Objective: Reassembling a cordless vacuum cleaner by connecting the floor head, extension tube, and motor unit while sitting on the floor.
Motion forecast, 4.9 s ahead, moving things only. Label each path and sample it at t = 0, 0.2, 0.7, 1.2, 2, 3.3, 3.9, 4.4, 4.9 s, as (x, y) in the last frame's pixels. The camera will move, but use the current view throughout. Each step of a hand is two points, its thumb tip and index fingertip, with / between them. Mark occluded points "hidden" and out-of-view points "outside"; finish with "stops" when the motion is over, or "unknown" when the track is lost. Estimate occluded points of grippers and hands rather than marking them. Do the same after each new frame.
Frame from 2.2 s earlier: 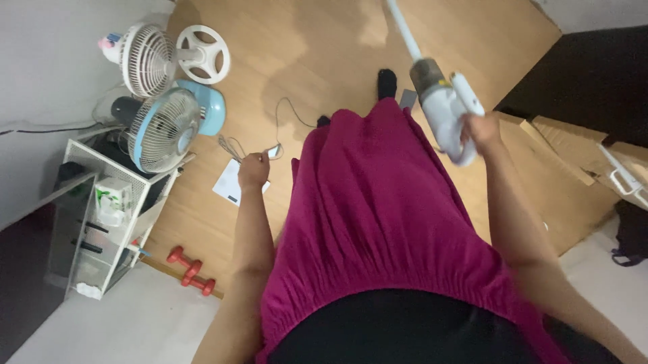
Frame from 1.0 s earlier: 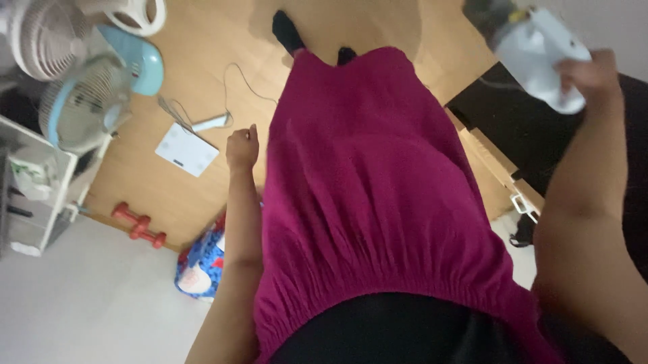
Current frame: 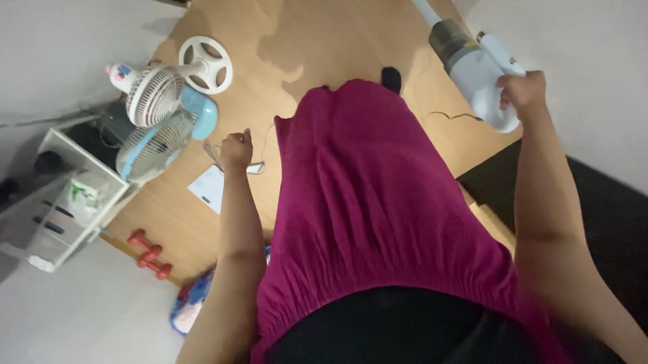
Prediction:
white stick vacuum cleaner: (472, 71) (483, 37) outside outside outside (487, 195) (395, 200) (337, 237) (400, 216)
left hand: (246, 130)/(245, 150) (267, 145)/(269, 163) (315, 154)/(321, 169) (325, 177)/(334, 191) (274, 189)/(282, 203) (323, 221)/(321, 230) (305, 272)/(311, 280) (310, 302)/(319, 307) (301, 305)/(310, 306)
right hand: (498, 88)/(505, 92) (515, 45)/(524, 46) outside outside outside (513, 219)/(522, 210) (423, 214)/(432, 197) (360, 241)/(368, 236) (425, 221)/(438, 222)

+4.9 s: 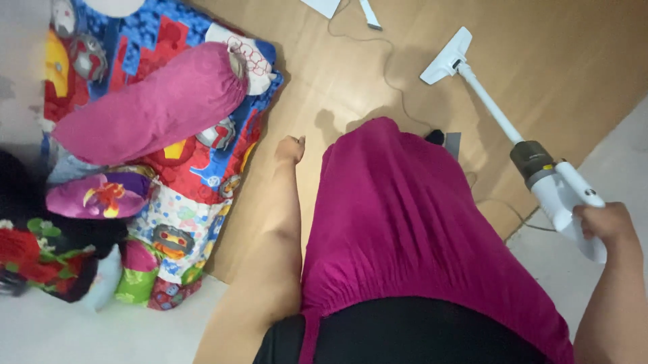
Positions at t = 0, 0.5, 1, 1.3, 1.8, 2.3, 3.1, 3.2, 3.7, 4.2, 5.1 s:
white stick vacuum cleaner: (549, 188) (543, 144) (585, 133) (579, 120) (579, 101) (527, 46) outside outside outside outside outside
left hand: (304, 136)/(299, 149) (337, 168)/(331, 179) (382, 169)/(377, 184) (367, 173)/(366, 189) (376, 190)/(378, 207) (335, 181)/(340, 196) (236, 134)/(245, 145) (231, 122)/(241, 134) (187, 25)/(201, 43) outside/(99, 14) outside/(74, 5)
right hand: (577, 213)/(581, 224) (572, 162)/(576, 170) (618, 153)/(621, 161) (610, 135)/(615, 143) (603, 104)/(628, 104) (559, 48)/(606, 43) outside outside outside outside outside

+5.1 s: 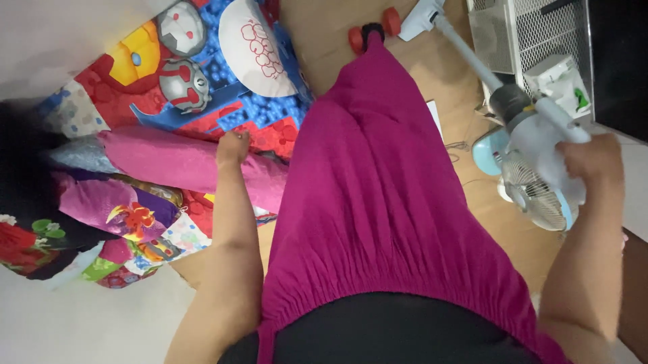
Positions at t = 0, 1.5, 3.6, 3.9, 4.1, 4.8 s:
white stick vacuum cleaner: (529, 129) (535, 84) (427, 18) (456, 16) outside (437, 70)
left hand: (247, 131)/(246, 141) (263, 126)/(261, 143) outside unknown
right hand: (563, 149)/(568, 155) (581, 92)/(591, 96) outside outside outside (456, 63)/(469, 67)

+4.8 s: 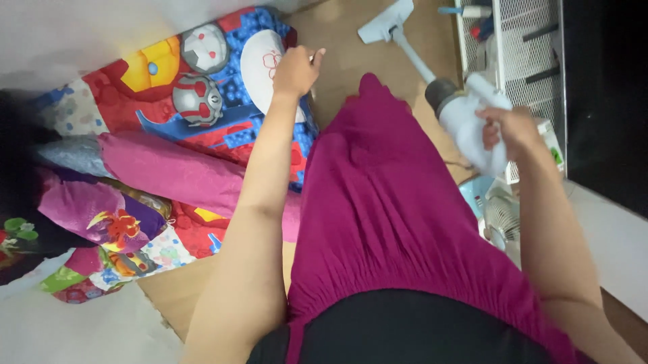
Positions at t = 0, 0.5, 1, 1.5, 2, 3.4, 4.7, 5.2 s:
white stick vacuum cleaner: (458, 113) (402, 85) (397, 92) (405, 106) (434, 137) (349, 75) (329, 66) (317, 90)
left hand: (323, 48)/(314, 69) (374, 43)/(353, 63) (314, 70)/(307, 93) (322, 96)/(319, 108) (334, 108)/(326, 117) (317, 77)/(313, 85) (294, 85)/(292, 81) (275, 108)/(273, 109)
right hand: (475, 110)/(486, 115) (415, 72)/(423, 85) (413, 69)/(422, 86) (421, 100)/(425, 114) (452, 142)/(446, 152) (325, 79)/(318, 88) (324, 61)/(318, 63) (300, 92)/(296, 92)

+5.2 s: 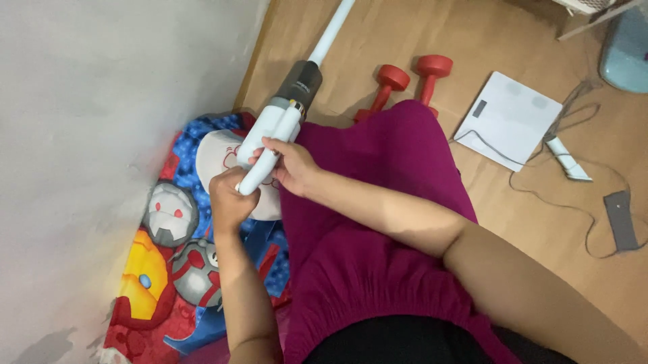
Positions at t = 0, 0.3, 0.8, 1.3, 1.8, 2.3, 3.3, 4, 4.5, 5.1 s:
white stick vacuum cleaner: (281, 114) (299, 139) (331, 85) (315, 62) (294, 56) (282, 59) (270, 116) (266, 128) (293, 77) (308, 62)
left hand: (252, 190)/(250, 192) (247, 209)/(244, 210) (282, 144)/(281, 143) (280, 115)/(282, 107) (260, 114)/(263, 106) (263, 125)/(263, 119) (252, 189)/(251, 182) (247, 206)/(248, 198) (274, 146)/(276, 139) (290, 132)/(294, 124)
right hand: (264, 139)/(262, 146) (266, 153)/(265, 161) (305, 86)/(302, 97) (299, 71)/(298, 81) (276, 71)/(276, 78) (272, 75)/(274, 85) (256, 131)/(261, 142) (252, 143)/(256, 156) (282, 88)/(285, 101) (297, 70)/(300, 84)

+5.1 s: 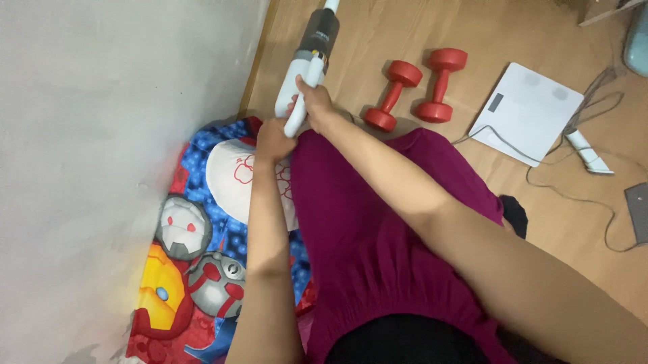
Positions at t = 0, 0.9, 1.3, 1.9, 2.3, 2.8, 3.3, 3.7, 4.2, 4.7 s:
white stick vacuum cleaner: (306, 65) (300, 112) (321, 70) (322, 48) (321, 72) (301, 131) (245, 122) (271, 100) (314, 73) (333, 57)
left hand: (290, 140)/(294, 131) (261, 193)/(258, 186) (293, 142)/(293, 135) (295, 119)/(294, 117) (287, 152)/(293, 144) (262, 212)/(255, 207) (181, 194)/(177, 199) (212, 156)/(204, 163) (267, 114)/(259, 118) (292, 94)/(286, 93)
right hand: (294, 75)/(299, 88) (274, 124)/(271, 136) (311, 76)/(308, 89) (318, 59)/(314, 69) (312, 84)/(306, 101) (291, 122)/(302, 123) (302, 84)/(284, 68) (333, 54)/(322, 50) (375, 35)/(363, 23) (397, 33)/(379, 11)

